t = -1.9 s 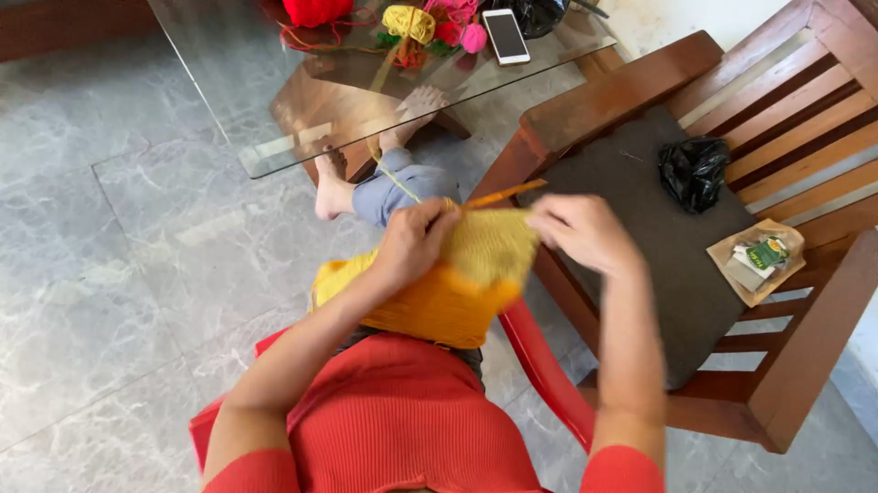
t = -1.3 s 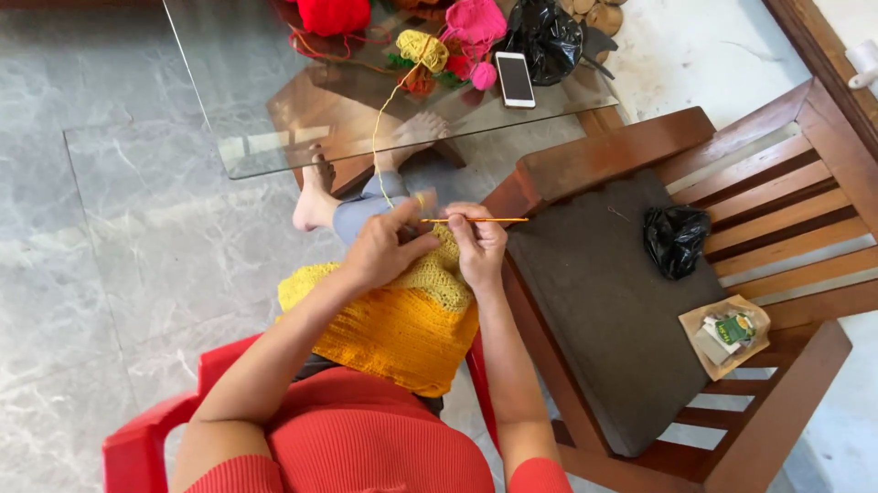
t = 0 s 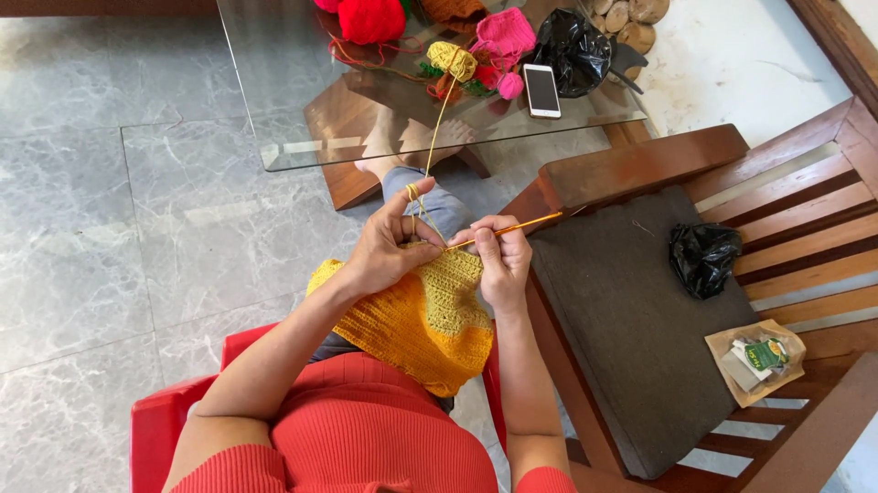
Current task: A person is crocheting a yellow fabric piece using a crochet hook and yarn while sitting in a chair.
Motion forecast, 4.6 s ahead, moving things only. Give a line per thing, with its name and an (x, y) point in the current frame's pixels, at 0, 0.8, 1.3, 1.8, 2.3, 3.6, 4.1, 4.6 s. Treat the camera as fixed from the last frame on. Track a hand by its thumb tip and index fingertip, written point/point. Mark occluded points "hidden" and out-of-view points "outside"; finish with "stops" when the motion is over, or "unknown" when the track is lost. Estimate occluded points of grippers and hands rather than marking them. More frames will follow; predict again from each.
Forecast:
orange crochet hook: (505, 230) (453, 278) (497, 289) (507, 251) (505, 244) (539, 262) (497, 265) (512, 276)
left hand: (442, 255)/(431, 177) (435, 238)/(426, 186) (445, 253)/(430, 189) (452, 244)/(433, 185) (464, 245)/(436, 181) (460, 263)/(465, 198) (476, 247)/(457, 183) (457, 235)/(447, 184)
right hand: (482, 228)/(473, 230) (435, 241)/(437, 231) (469, 262)/(468, 252) (482, 233)/(472, 235) (480, 236)/(473, 228) (529, 252)/(519, 252) (477, 242)/(475, 233) (493, 254)/(488, 238)

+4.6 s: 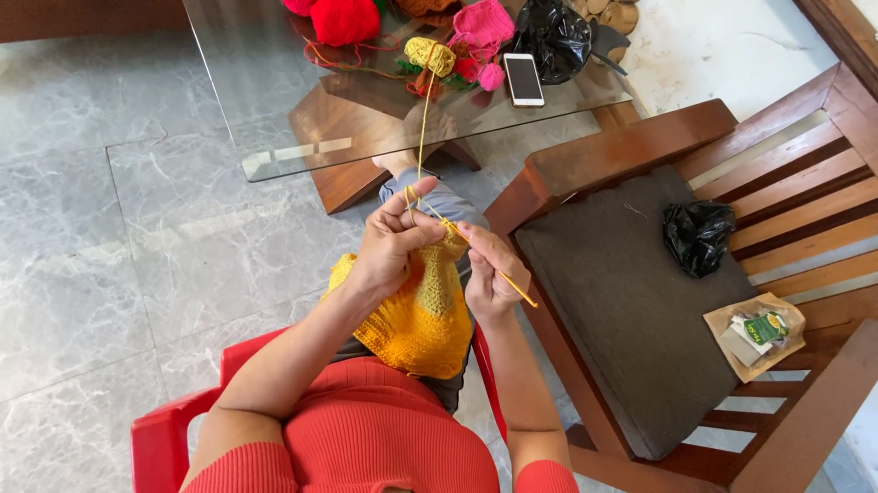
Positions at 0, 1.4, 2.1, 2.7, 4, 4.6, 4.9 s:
orange crochet hook: (495, 270) (479, 284) (510, 244) (494, 276) (501, 259) (468, 282) (496, 297)
left hand: (440, 232)/(427, 181) (432, 236)/(420, 186) (447, 249)/(441, 198) (458, 258)/(453, 201) (438, 261)/(442, 223) (455, 259)/(452, 213) (446, 254)/(441, 221)
right hand: (475, 249)/(469, 234) (463, 265)/(462, 250) (501, 234)/(490, 236) (485, 247)/(476, 233) (480, 246)/(467, 248) (453, 264)/(451, 256) (477, 279)/(471, 267)

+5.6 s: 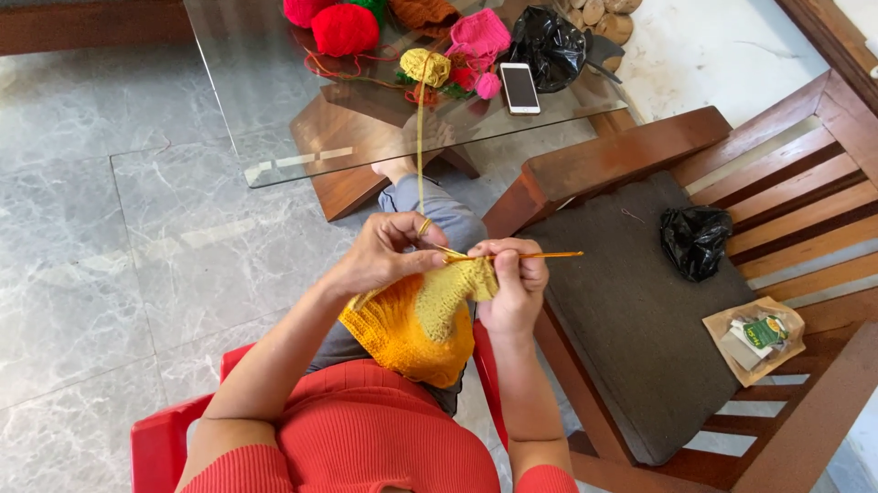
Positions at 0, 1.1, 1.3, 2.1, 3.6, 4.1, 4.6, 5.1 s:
orange crochet hook: (516, 256) (500, 268) (474, 278) (512, 287) (487, 254) (480, 267) (498, 291) (505, 293)
left hand: (449, 267)/(448, 244) (474, 262)/(426, 182) (470, 260)/(425, 178) (452, 264)/(440, 185) (465, 253)/(428, 180) (461, 255)/(431, 179) (441, 245)/(429, 186) (437, 260)/(454, 212)
right hand: (505, 249)/(492, 251) (485, 252)/(478, 245) (464, 257)/(456, 255) (494, 268)/(487, 266) (472, 242)/(463, 234) (462, 256)/(460, 245) (476, 268)/(473, 252) (488, 277)/(479, 264)

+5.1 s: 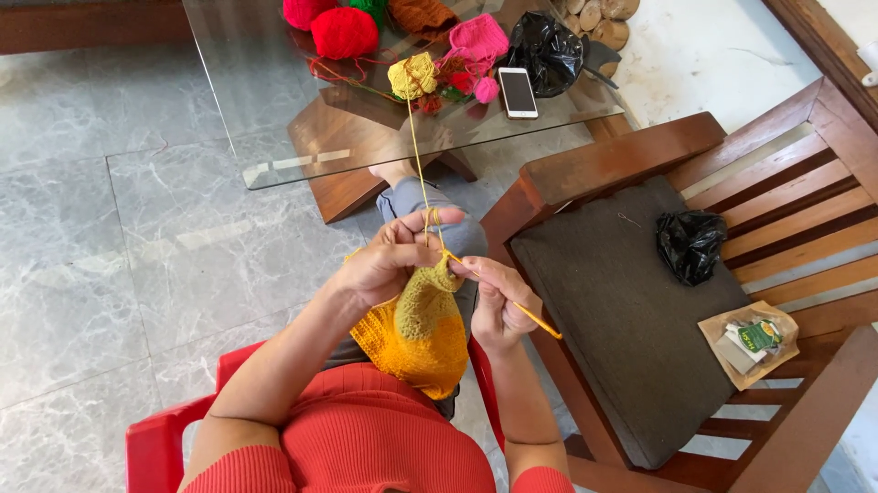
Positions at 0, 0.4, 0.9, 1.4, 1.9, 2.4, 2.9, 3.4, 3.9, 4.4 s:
orange crochet hook: (505, 296) (490, 296) (489, 275) (470, 279) (480, 283) (492, 299) (506, 285) (510, 289) (482, 292) (512, 259)
left hand: (437, 262)/(454, 215) (439, 248)/(435, 192) (460, 263)/(420, 179) (456, 260)/(427, 184) (441, 247)/(421, 185) (434, 252)/(438, 196) (436, 264)/(453, 217) (428, 263)/(448, 220) (455, 270)/(430, 189) (431, 266)/(452, 211)
right hand: (488, 280)/(479, 266) (478, 285)/(472, 271) (474, 264)/(467, 251) (455, 262)/(454, 256) (466, 269)/(465, 255) (479, 282)/(472, 267) (492, 273)/(481, 262) (493, 275)/(476, 266) (460, 267)/(459, 250) (509, 249)/(491, 244)

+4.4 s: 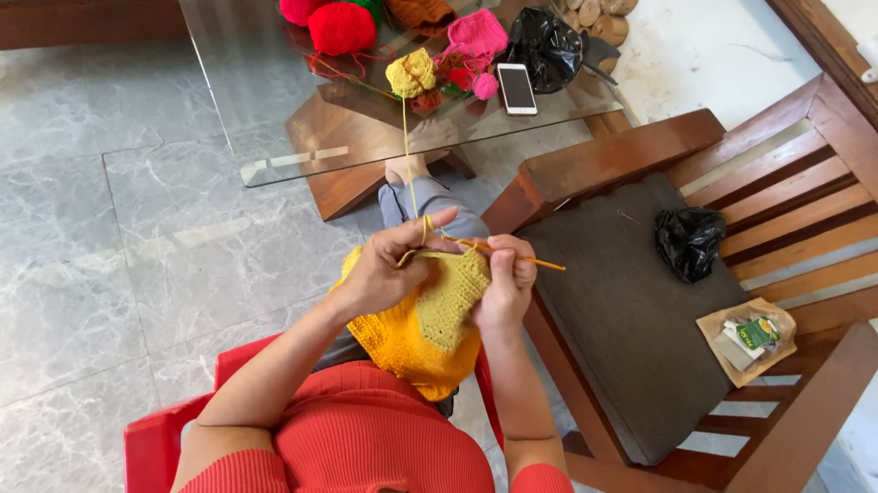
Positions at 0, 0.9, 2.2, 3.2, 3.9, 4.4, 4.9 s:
orange crochet hook: (510, 256) (517, 248) (512, 268) (500, 259) (454, 257) (503, 302) (518, 274)
left hand: (429, 263)/(450, 208) (444, 277)/(452, 226) (447, 266)/(443, 225) (417, 296)/(445, 210) (456, 284)/(435, 194) (446, 270)/(443, 199) (451, 279)/(453, 211)
right hand: (508, 246)/(490, 241) (512, 242)/(497, 246) (505, 257)/(486, 260) (496, 253)/(482, 256) (455, 275)/(450, 258) (484, 284)/(476, 275) (507, 262)/(491, 265)

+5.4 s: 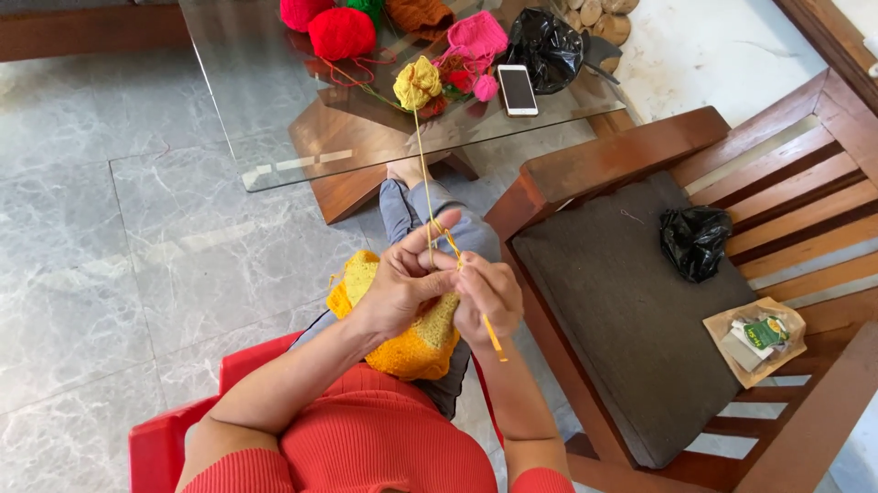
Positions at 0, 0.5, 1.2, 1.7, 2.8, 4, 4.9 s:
orange crochet hook: (475, 296) (509, 301) (492, 310) (515, 301) (528, 268) (470, 285) (455, 310)
yellow crocheted fabric piece: (407, 334) (410, 322) (408, 324) (410, 331) (407, 323) (394, 312) (368, 329)
left hand: (465, 280)/(455, 216) (447, 272)/(442, 226) (441, 269)/(440, 230) (436, 282)/(444, 256) (446, 261)/(445, 243) (428, 263)/(429, 246) (398, 306)/(398, 251)
right hand: (458, 276)/(458, 270) (494, 294)/(485, 276) (476, 306)/(476, 289) (508, 300)/(492, 290) (514, 259)/(494, 253) (444, 265)/(446, 258) (449, 307)/(432, 299)

